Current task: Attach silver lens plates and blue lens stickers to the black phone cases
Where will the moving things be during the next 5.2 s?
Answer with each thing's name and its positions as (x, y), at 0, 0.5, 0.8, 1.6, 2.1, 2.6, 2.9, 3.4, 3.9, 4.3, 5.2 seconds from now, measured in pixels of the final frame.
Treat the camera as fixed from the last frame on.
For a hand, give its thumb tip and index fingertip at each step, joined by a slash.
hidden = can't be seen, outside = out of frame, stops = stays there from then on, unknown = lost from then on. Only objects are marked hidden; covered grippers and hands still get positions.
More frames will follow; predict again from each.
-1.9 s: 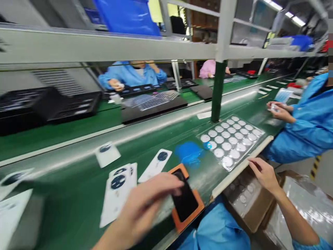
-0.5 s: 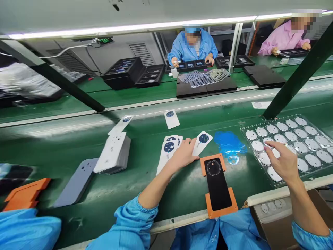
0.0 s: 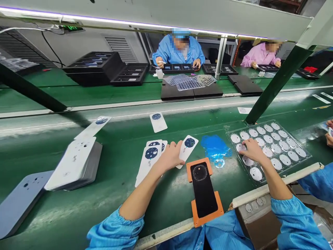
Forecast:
white phone back cover: (187, 150) (162, 145) (166, 155) (171, 157) (177, 164) (185, 162) (189, 170) (182, 158) (181, 155) (175, 159) (206, 191)
round silver lens plate: (241, 148) (208, 166) (200, 172) (195, 174) (197, 173) (197, 173) (197, 173) (197, 173) (197, 173) (197, 173) hidden
left hand: (183, 164)/(183, 143) (159, 137)/(158, 139) (157, 150)/(160, 148) (180, 159)/(181, 160) (180, 163)/(189, 160) (182, 168)/(190, 157) (188, 174)/(193, 157) (181, 161)/(188, 156) (177, 158)/(186, 155) (175, 167)/(183, 161) (193, 192)/(197, 177)
right hand: (241, 150)/(242, 145) (214, 169)/(208, 165) (202, 180)/(197, 177) (196, 174)/(191, 172) (190, 162)/(188, 161) (191, 161)/(187, 161) (192, 162)/(189, 163) (196, 157)/(195, 156) (205, 152)/(205, 156) (222, 149)/(225, 152) (212, 181)/(201, 174)

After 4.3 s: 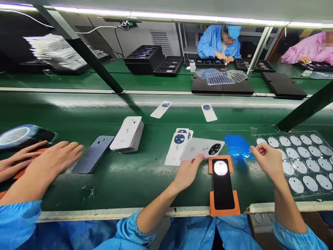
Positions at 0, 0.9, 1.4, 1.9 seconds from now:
white phone back cover: (203, 149) (225, 186) (224, 185) (231, 184)
left hand: (204, 156)/(210, 152) (213, 184)/(218, 171) (213, 185)/(218, 175) (215, 181)/(218, 162)
right hand: (249, 150)/(252, 155) (233, 179)/(222, 169) (235, 191)/(223, 173) (240, 184)/(229, 176)

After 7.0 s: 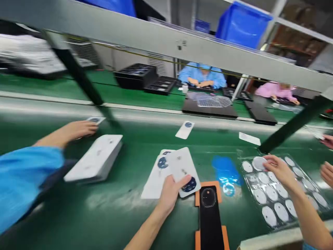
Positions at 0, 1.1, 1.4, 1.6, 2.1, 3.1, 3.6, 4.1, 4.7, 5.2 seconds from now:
white phone back cover: (184, 172) (182, 167) (184, 167) (185, 170) (193, 180) (204, 178) (188, 169) (212, 209) (217, 217) (214, 223)
left hand: (194, 174)/(193, 171) (189, 170)/(188, 166) (190, 172)/(190, 170) (192, 175)/(191, 175) (194, 179)/(201, 184) (200, 189)/(206, 178) (185, 169)/(194, 168) (208, 206)/(218, 196) (204, 213)/(211, 207) (202, 224)/(208, 203)

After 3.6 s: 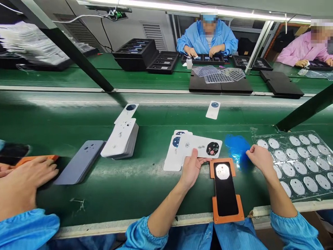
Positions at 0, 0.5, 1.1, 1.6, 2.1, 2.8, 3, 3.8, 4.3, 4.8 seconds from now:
white phone back cover: (200, 147) (225, 181) (230, 187) (228, 191) (227, 190) (228, 191) (227, 190) (258, 176) (243, 147) (213, 117)
round silver lens plate: (223, 171) hidden hidden hidden hidden hidden hidden hidden (230, 152) (221, 116)
left hand: (197, 147)/(207, 145) (223, 179)/(232, 170) (219, 183)/(225, 179) (217, 191)/(222, 175) (215, 189)/(221, 179) (219, 193)/(222, 179) (218, 200)/(222, 180) (248, 187)/(249, 185) (227, 164)/(224, 165) (209, 153)/(209, 158)
right hand: (251, 152)/(253, 156) (238, 171)/(228, 166) (239, 180)/(231, 178) (235, 186)/(225, 172) (237, 194)/(228, 177) (238, 195)/(227, 176) (238, 194)/(227, 179) (257, 177)/(247, 160) (232, 155)/(231, 149) (214, 123)/(217, 122)

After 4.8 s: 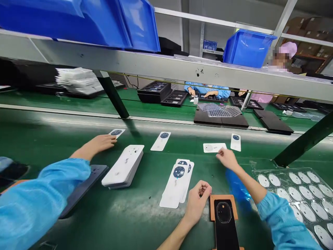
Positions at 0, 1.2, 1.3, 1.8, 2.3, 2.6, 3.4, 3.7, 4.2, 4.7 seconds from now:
white phone back cover: (214, 148) (232, 150) stops
white phone back cover: (236, 142) hidden hidden hidden (197, 173) (198, 174) (201, 183) (211, 191) (213, 193) (215, 193)
round silver lens plate: hidden (269, 179) (263, 177) (267, 175) (245, 201) (228, 212) (223, 209) stops
right hand: (215, 154)/(218, 153) (268, 181)/(267, 180) (266, 178)/(268, 178) (265, 178)/(264, 172) (245, 200)/(244, 202) (229, 207)/(229, 205) (226, 202)/(226, 202) (221, 190)/(220, 190) (221, 189)/(220, 190) (224, 188)/(222, 191)

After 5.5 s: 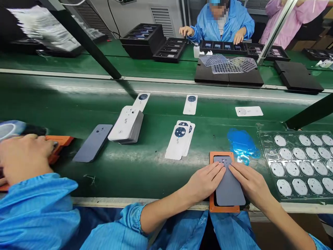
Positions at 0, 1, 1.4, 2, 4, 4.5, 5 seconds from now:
white phone back cover: (229, 182) (224, 186) (225, 187) (250, 161) (244, 110) stops
white phone back cover: (190, 104) (190, 104) (190, 104) (190, 104) (190, 104) (208, 98) (231, 124)
round silver lens plate: hidden hidden hidden (235, 160) hidden (236, 110) (236, 110)
left hand: (218, 177)/(225, 170) (214, 181)/(220, 169) (213, 182)/(220, 170) (224, 160)/(225, 145) (217, 199)/(235, 210) unknown
right hand: (239, 176)/(228, 168) (234, 182)/(224, 168) (235, 185)/(225, 169) (251, 170)/(248, 166) (214, 115)/(220, 111) (209, 106)/(216, 99) (265, 140)/(263, 131)

